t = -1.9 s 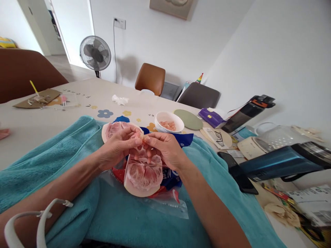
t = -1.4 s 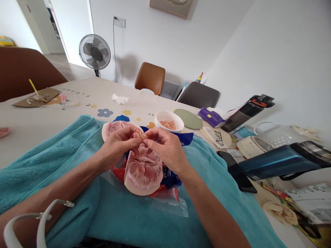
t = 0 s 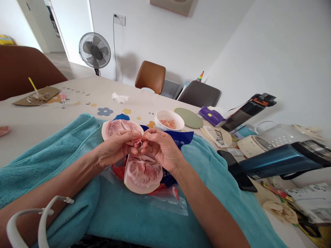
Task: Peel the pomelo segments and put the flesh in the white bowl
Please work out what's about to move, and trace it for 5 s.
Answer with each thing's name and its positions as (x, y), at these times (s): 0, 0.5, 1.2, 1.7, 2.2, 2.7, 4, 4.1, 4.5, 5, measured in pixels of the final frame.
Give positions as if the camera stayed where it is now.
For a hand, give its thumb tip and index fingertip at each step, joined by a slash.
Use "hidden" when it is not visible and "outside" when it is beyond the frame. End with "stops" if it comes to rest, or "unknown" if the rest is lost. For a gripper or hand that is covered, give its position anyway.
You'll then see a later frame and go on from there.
small pink pomelo segment: (140, 141) (142, 142) (140, 136) (141, 136) (142, 134) (141, 135) (140, 136) (141, 136) (132, 125) (143, 137)
left hand: (141, 134)/(144, 140) (142, 135)/(143, 139) (140, 131)/(142, 136) (142, 135)/(145, 130) (143, 133)/(142, 135) (143, 134)/(139, 136) (140, 136)/(139, 131) (139, 135)/(139, 131) (131, 126)/(130, 122) (144, 135)/(139, 138)
right hand: (145, 135)/(146, 133) (144, 137)/(144, 136) (155, 126)/(152, 128) (171, 113)/(166, 114) (149, 127)/(147, 131) (173, 103)/(172, 109) (148, 133)/(148, 133) (149, 132)/(149, 133) (151, 134)/(151, 135) (145, 133)/(146, 133)

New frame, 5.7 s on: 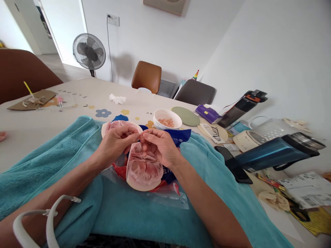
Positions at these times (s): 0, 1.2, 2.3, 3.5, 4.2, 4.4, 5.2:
left hand: (140, 133)/(138, 140) (141, 133)/(141, 137) (145, 135)/(141, 133) (142, 132)/(139, 133) (141, 133)/(136, 133) (140, 133)/(135, 131) (143, 137)/(140, 137)
right hand: (143, 134)/(143, 137) (173, 110)/(173, 115) (144, 135)/(141, 134) (143, 135)/(141, 131) (145, 131)/(144, 133) stops

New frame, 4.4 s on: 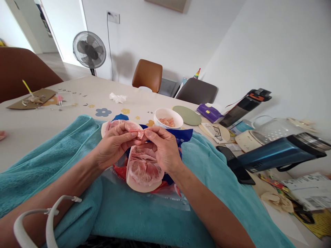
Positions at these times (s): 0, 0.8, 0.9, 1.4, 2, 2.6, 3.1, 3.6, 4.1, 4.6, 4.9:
left hand: (140, 133)/(135, 131) (143, 137)/(141, 138) (144, 137)/(141, 138) (142, 135)/(139, 135) (140, 133)/(137, 134) (141, 132)/(138, 134) (142, 133)/(137, 135) (140, 133)/(137, 134) (140, 132)/(137, 134) (139, 131)/(136, 133) (140, 133)/(138, 137)
right hand: (146, 131)/(146, 132) (145, 131)/(145, 134) (146, 131)/(146, 134) (153, 127)/(154, 127) (169, 112)/(172, 116) (165, 106)/(161, 106) (143, 132)/(140, 141) (154, 121)/(153, 128) (171, 111)/(165, 113) (139, 134)/(138, 133) (142, 134)/(144, 133)

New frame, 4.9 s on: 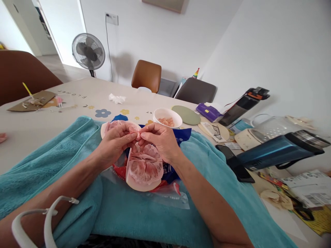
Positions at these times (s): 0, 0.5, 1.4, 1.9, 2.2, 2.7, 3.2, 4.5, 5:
small pink pomelo segment: (139, 135) (138, 137) (139, 144) (135, 139) (136, 139) (137, 139) (137, 140) (129, 129) (130, 132)
left hand: (139, 133)/(136, 136) (139, 135)/(137, 137) (141, 142)/(135, 140) (137, 139)/(135, 137) (135, 138)/(134, 136) (136, 138)/(136, 135) (136, 138)/(136, 137) (130, 129)/(126, 129) (131, 129)/(126, 129)
right hand: (141, 134)/(142, 133) (141, 134)/(141, 136) (139, 143)/(142, 143) (145, 138)/(147, 139) (146, 133)/(146, 134) (139, 139)/(139, 136) (140, 137)/(139, 140) (157, 199)/(140, 192) unknown

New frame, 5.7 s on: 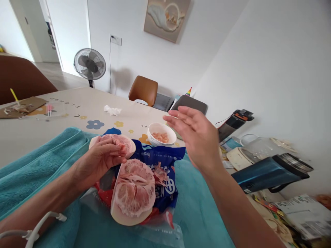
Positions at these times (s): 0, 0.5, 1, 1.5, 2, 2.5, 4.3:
small pink pomelo segment: (121, 149) (124, 148) (130, 146) (132, 149) (133, 147) (130, 149) (124, 146)
left hand: (124, 147)/(119, 148) (125, 149)/(124, 145) (125, 148)/(128, 141) (130, 153)/(131, 145) (131, 150)/(133, 147) (130, 147)/(127, 147) (126, 143)/(125, 146)
right hand: (177, 120)/(180, 109) (162, 122)/(161, 116) (132, 141)/(132, 136) (136, 142)/(140, 147) (140, 139)/(142, 143) (136, 147)/(138, 145) (133, 191)/(112, 185)

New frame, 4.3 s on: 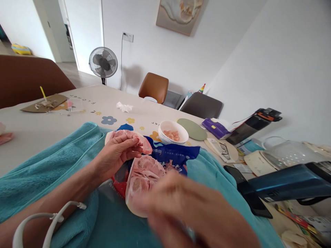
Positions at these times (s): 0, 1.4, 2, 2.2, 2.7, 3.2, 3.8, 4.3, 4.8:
small pink pomelo segment: (139, 143) (140, 145) (129, 130) (125, 129) (139, 143) (149, 144) (148, 145) (144, 152) (141, 149)
left hand: (140, 139)/(139, 142) (141, 142)/(140, 144) (126, 129)/(129, 128) (123, 128)/(126, 127) (140, 142)/(139, 141) (142, 145)/(143, 143) (145, 150)/(145, 139) (148, 159)/(153, 147) (148, 151)/(147, 154)
right hand: (153, 186)/(134, 178) (153, 148)/(158, 157) unknown

